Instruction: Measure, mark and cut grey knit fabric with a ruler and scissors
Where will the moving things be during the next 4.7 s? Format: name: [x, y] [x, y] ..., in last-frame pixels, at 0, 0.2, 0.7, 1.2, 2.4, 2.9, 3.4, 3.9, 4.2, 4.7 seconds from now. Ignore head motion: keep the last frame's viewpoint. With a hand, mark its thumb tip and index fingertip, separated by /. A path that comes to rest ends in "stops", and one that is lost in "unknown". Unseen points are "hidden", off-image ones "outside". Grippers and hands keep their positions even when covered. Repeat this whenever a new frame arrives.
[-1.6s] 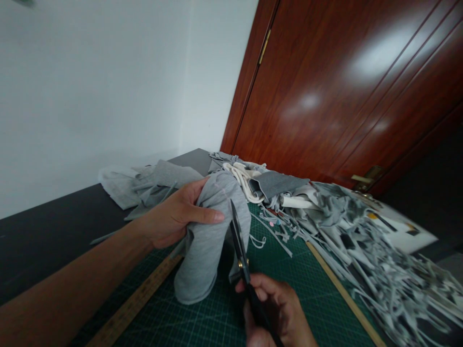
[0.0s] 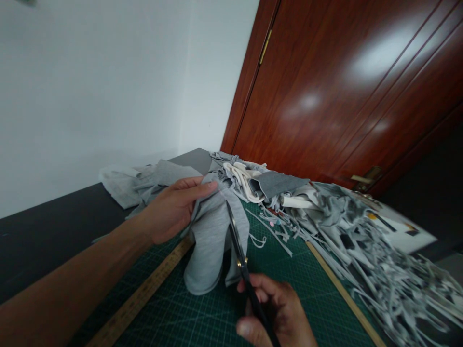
grey knit fabric panel: [241, 229] [240, 230] [239, 224] [244, 226] [245, 228] [246, 228] [242, 234] [241, 235] [240, 237] [242, 243]
grey knit fabric offcut: [208, 238] [207, 239] [203, 245] [205, 248] [205, 248] [205, 249] [209, 247] [209, 245] [209, 246] [207, 250]
left hand: [222, 183]/[222, 195] [219, 178]/[221, 192] [228, 215]/[233, 190] [230, 224]/[237, 194] [232, 226]/[242, 185] [233, 225]/[241, 184] [230, 209]/[231, 191] [223, 189]/[225, 197] [228, 196]/[228, 202] [228, 219]/[225, 216]
right hand: [233, 334]/[235, 295] [236, 334]/[236, 295] [237, 345]/[234, 297] outside/[233, 292] [241, 343]/[233, 296] [235, 341]/[233, 299] [235, 334]/[235, 294] [233, 333]/[234, 294] [233, 338]/[233, 295] outside/[233, 297]

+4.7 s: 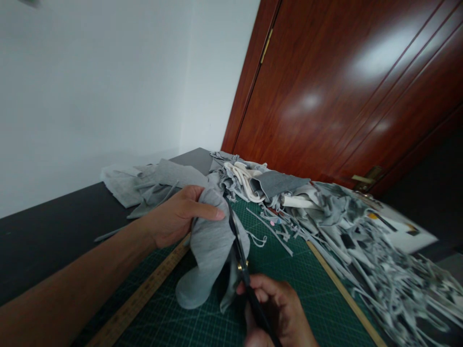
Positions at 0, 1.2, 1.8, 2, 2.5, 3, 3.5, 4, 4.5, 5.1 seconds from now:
left hand: [229, 219]/[226, 215] [229, 229]/[233, 220] [228, 227]/[232, 218] [229, 210]/[226, 209] [229, 218]/[227, 218] [228, 222]/[223, 222] [227, 222]/[226, 221] [226, 200]/[217, 202] [222, 189]/[213, 209] [226, 199]/[215, 206]
right hand: outside/[234, 296] [242, 340]/[237, 294] [232, 334]/[233, 299] [234, 329]/[235, 296] [240, 337]/[236, 293] [240, 339]/[238, 290] [231, 339]/[237, 309] [230, 335]/[234, 303] [232, 331]/[233, 297] [233, 342]/[230, 303]

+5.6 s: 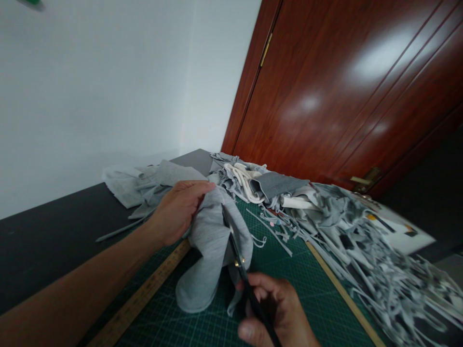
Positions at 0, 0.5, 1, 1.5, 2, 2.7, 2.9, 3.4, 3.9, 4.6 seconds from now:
black tailor's scissors: [240, 266] [242, 265] [243, 263] [244, 262] [245, 263] [246, 262] [245, 262] [246, 261] stops
grey knit fabric panel: [244, 243] [244, 242] [247, 244] [249, 247] [250, 248] [251, 248] [251, 248] stops
grey knit fabric offcut: [207, 251] [207, 251] [209, 251] [210, 253] [211, 254] [213, 254] [212, 255] [213, 258] stops
left hand: [223, 187]/[216, 199] [221, 189]/[214, 198] [224, 192]/[220, 205] [230, 197]/[224, 212] [233, 196]/[223, 212] [233, 201]/[226, 209] [233, 199]/[229, 214] [238, 203]/[235, 228] [238, 209]/[234, 234] [237, 209]/[233, 234]
right hand: [237, 340]/[234, 291] [246, 346]/[238, 285] [247, 343]/[237, 284] [245, 343]/[235, 285] [241, 326]/[233, 290] [240, 321]/[233, 289] [248, 335]/[234, 289] [250, 334]/[235, 283] [251, 326]/[236, 277] [245, 318]/[235, 288]

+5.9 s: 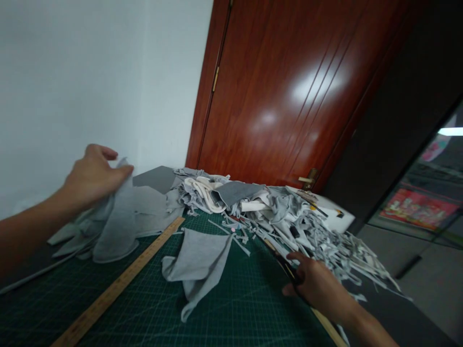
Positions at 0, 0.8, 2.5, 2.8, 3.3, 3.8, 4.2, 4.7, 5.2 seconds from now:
grey knit fabric panel: [200, 262] [201, 265] [206, 302] [212, 306] [203, 312] [204, 314] [203, 319] [201, 322] [198, 317]
left hand: [133, 165]/[123, 158] [198, 243]/[199, 240] [212, 325]/[234, 280] [211, 321]/[222, 271] [179, 329]/[193, 275] unknown
right hand: [290, 287]/[284, 263] [185, 322]/[207, 279] [212, 290]/[220, 262] [218, 318]/[228, 269] [224, 332]/[233, 268] [227, 335]/[244, 266] [230, 330]/[238, 270] [224, 330]/[224, 292] [231, 316]/[222, 299]

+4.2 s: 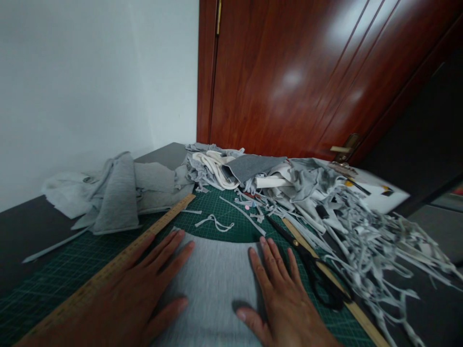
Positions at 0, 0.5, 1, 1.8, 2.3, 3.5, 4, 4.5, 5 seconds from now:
grey knit fabric panel: [213, 292] [212, 296] [210, 291] [214, 283] [215, 280] [212, 274] [214, 274] [208, 275] [202, 276]
left hand: [183, 299]/[196, 250] [198, 274]/[216, 246] [247, 251]/[251, 247] [252, 250]/[256, 236] [269, 244]/[264, 234] [259, 248]/[267, 248] [254, 298]/[271, 246] [222, 327]/[257, 260] [214, 332]/[248, 266]
right hand: [240, 309]/[248, 251] [232, 311]/[233, 272] [239, 300]/[231, 279] [241, 293]/[231, 278] [239, 294]/[233, 276] [239, 297]/[240, 257] [263, 340]/[255, 241] [256, 335]/[246, 250] [249, 317]/[242, 248]

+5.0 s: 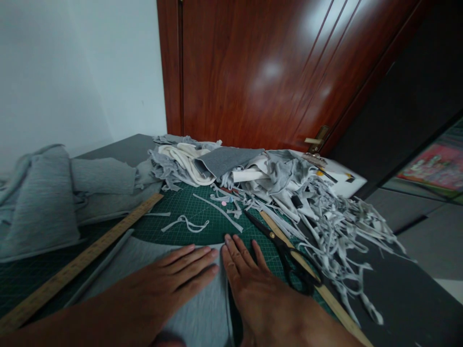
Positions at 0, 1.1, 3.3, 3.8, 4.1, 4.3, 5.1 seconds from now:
grey knit fabric offcut: [43, 206] [36, 208] [171, 171] stops
wooden ruler: [83, 259] [83, 259] [80, 312] [152, 247] stops
wooden ruler: [311, 271] [311, 271] [311, 271] [311, 271] [311, 271] [311, 271] [334, 288]
left hand: outside/[219, 275] [45, 193]/[30, 172] [142, 252]/[163, 211] [181, 229]/[194, 223] [282, 253]/[287, 251] [280, 251]/[290, 255] [287, 238]/[296, 243]
right hand: [224, 324]/[217, 251] outside/[214, 256] outside/[217, 252] outside/[216, 250] outside/[211, 249] outside/[213, 245] outside/[220, 236]

